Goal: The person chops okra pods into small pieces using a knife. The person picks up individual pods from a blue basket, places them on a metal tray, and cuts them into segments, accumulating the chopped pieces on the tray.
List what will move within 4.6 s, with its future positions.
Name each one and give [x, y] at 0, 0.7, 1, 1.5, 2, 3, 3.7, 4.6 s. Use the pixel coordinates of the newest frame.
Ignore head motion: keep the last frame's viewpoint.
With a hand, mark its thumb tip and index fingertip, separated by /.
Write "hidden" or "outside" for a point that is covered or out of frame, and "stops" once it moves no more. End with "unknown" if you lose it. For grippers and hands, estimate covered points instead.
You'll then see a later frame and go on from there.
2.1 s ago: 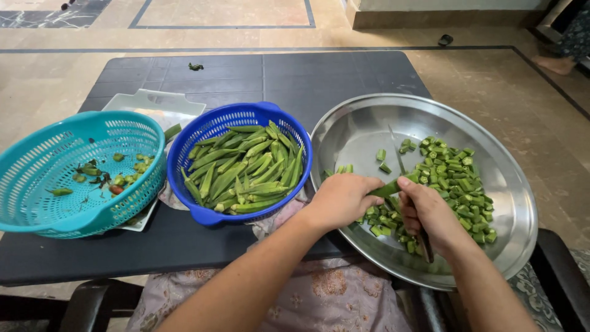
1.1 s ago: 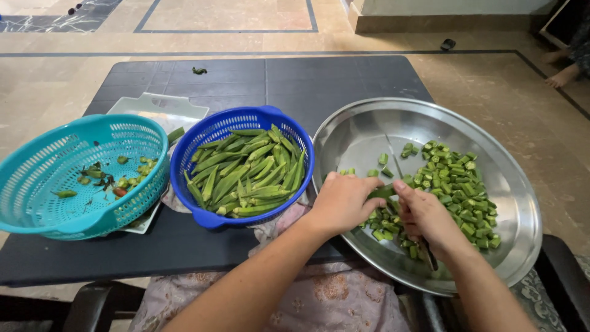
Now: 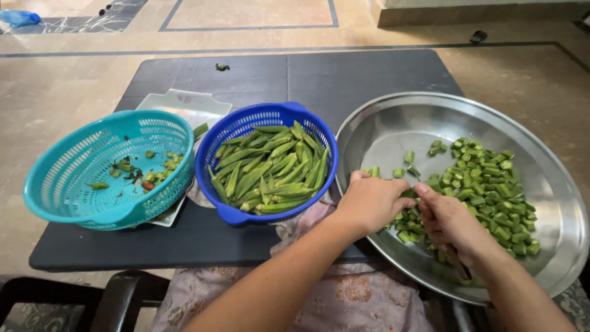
small kitchen knife: [419, 181] [409, 182] [411, 181] [428, 182] [437, 175] [422, 181] [415, 181] [442, 173]
left hand: [413, 203]/[402, 197] [407, 202]/[401, 196] [409, 199]/[402, 198] [393, 222]/[401, 203] [394, 222]/[413, 202] [409, 201]/[404, 196] [409, 201]/[408, 191] [400, 232]/[407, 215]
right hand: [422, 185]/[436, 217] [410, 191]/[422, 218] [414, 188]/[430, 219] [441, 175]/[441, 210] [438, 181]/[441, 210] [427, 189]/[442, 224] [418, 190]/[430, 222] [447, 178]/[455, 215]

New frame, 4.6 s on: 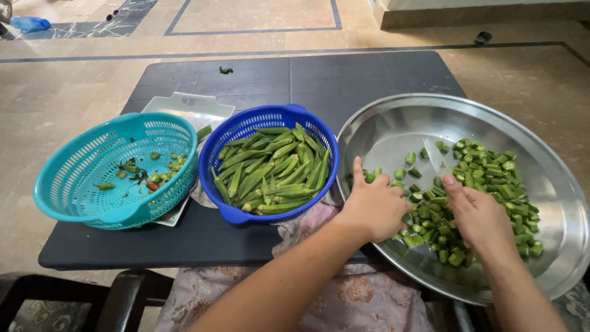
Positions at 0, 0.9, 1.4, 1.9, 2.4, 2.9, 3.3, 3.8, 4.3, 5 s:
small kitchen knife: [442, 172] [437, 179] [430, 179] [429, 179] [415, 182] [420, 176] [413, 183] [427, 180] [436, 179] [426, 180]
left hand: [400, 231]/[408, 214] [399, 198]/[410, 188] [410, 201]/[412, 191] [408, 198]/[411, 185] [408, 204]/[402, 189] [405, 196]/[398, 187] [408, 198]/[400, 188] [389, 225]/[398, 211] [388, 210]/[397, 207] [409, 197]/[409, 188]
right hand: [447, 177]/[456, 214] [434, 185]/[442, 213] [427, 189]/[434, 213] [432, 185]/[439, 214] [418, 190]/[433, 220] [437, 181]/[430, 211] [417, 189]/[432, 221] [424, 188]/[444, 224] [427, 188]/[441, 217] [427, 185]/[447, 219]

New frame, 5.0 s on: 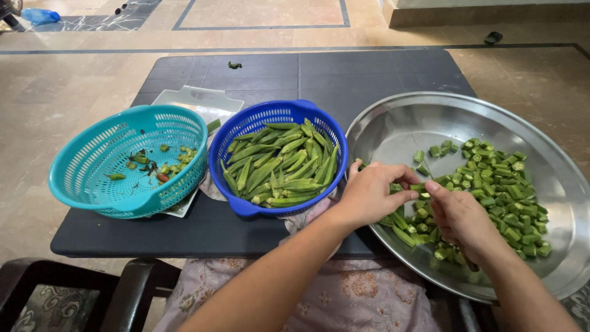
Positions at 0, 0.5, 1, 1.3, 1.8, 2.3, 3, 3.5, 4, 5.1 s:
small kitchen knife: [431, 178] [429, 181] [421, 180] [434, 172] [424, 179] [434, 177] [427, 176] [430, 179] [420, 179] [445, 173]
left hand: [415, 195]/[415, 185] [414, 193]/[410, 184] [417, 200]/[411, 186] [393, 227]/[394, 208] [412, 192]/[413, 188] [415, 200]/[415, 190] [414, 197]/[413, 188] [411, 194]/[405, 189] [411, 196]/[405, 191] [407, 193]/[403, 183]
right hand: [433, 183]/[452, 218] [425, 187]/[441, 213] [426, 186]/[439, 222] [447, 176]/[445, 212] [423, 189]/[434, 216] [437, 182]/[449, 217] [429, 184]/[443, 215] [425, 185]/[440, 213] [422, 186]/[433, 217] [441, 179]/[444, 205]

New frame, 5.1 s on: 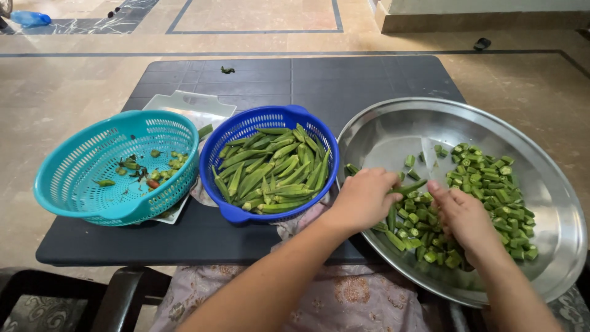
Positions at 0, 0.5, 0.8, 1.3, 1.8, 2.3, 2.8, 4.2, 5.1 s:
small kitchen knife: [436, 178] [420, 181] [418, 182] [423, 181] [408, 186] [408, 186] [438, 176] [421, 186] [414, 187]
green okra pod: [407, 188] [407, 194] [403, 194] [404, 194] [400, 198] [399, 195] hidden hidden hidden
left hand: [400, 197]/[396, 188] [404, 201]/[401, 191] [397, 200]/[400, 188] [401, 201]/[398, 192] [403, 204]/[398, 195] [401, 203]/[396, 188] [385, 232]/[386, 216] [404, 204]/[404, 191] [405, 210]/[402, 198]
right hand: [433, 183]/[435, 209] [423, 187]/[435, 222] [418, 191]/[428, 217] [422, 189]/[428, 215] [411, 193]/[422, 223] [409, 196]/[412, 216] [451, 174]/[451, 208] [416, 195]/[422, 216] [413, 194]/[424, 222]

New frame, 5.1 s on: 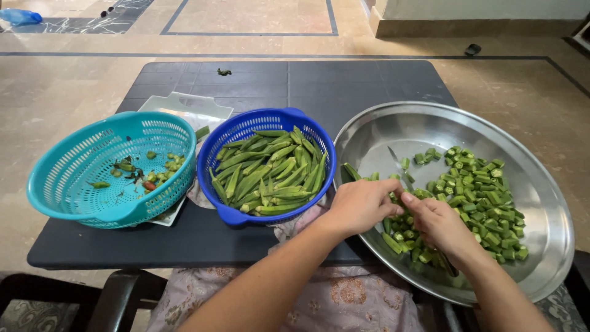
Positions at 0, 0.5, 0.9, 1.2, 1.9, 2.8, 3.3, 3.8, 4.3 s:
small kitchen knife: [409, 188] [417, 182] [404, 188] [412, 186] [432, 177] [424, 180] [429, 178] [414, 187] [413, 187]
left hand: [401, 211]/[397, 199] [397, 204]/[388, 200] [399, 206]/[395, 198] [397, 210]/[391, 193] [387, 219]/[397, 216] [394, 204]/[393, 188] [398, 200]/[395, 194] stops
right hand: [408, 195]/[419, 222] [416, 189]/[427, 216] [405, 196]/[416, 222] [412, 191]/[426, 224] [440, 180]/[434, 212] [424, 186]/[425, 215] [430, 185]/[439, 217] [414, 191]/[427, 222] [407, 196]/[419, 218]

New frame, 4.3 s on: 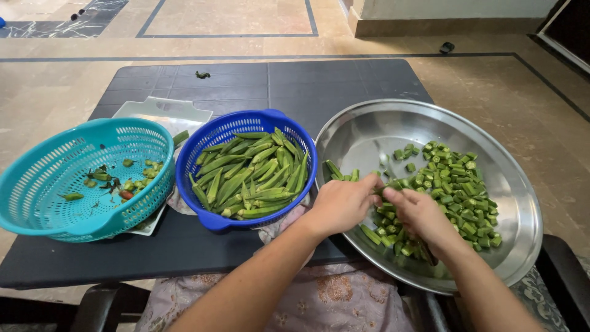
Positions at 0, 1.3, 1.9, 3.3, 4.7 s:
small kitchen knife: [394, 182] [419, 175] [407, 180] [396, 179] [414, 169]
left hand: [378, 197]/[378, 187] [359, 203]/[371, 191] [377, 192]/[374, 182] [379, 200]/[373, 198] [381, 214]/[380, 207]
right hand: [388, 190]/[400, 212] [411, 180]/[423, 192] [393, 188]/[402, 200] [395, 182]/[405, 214] [421, 172]/[409, 191]

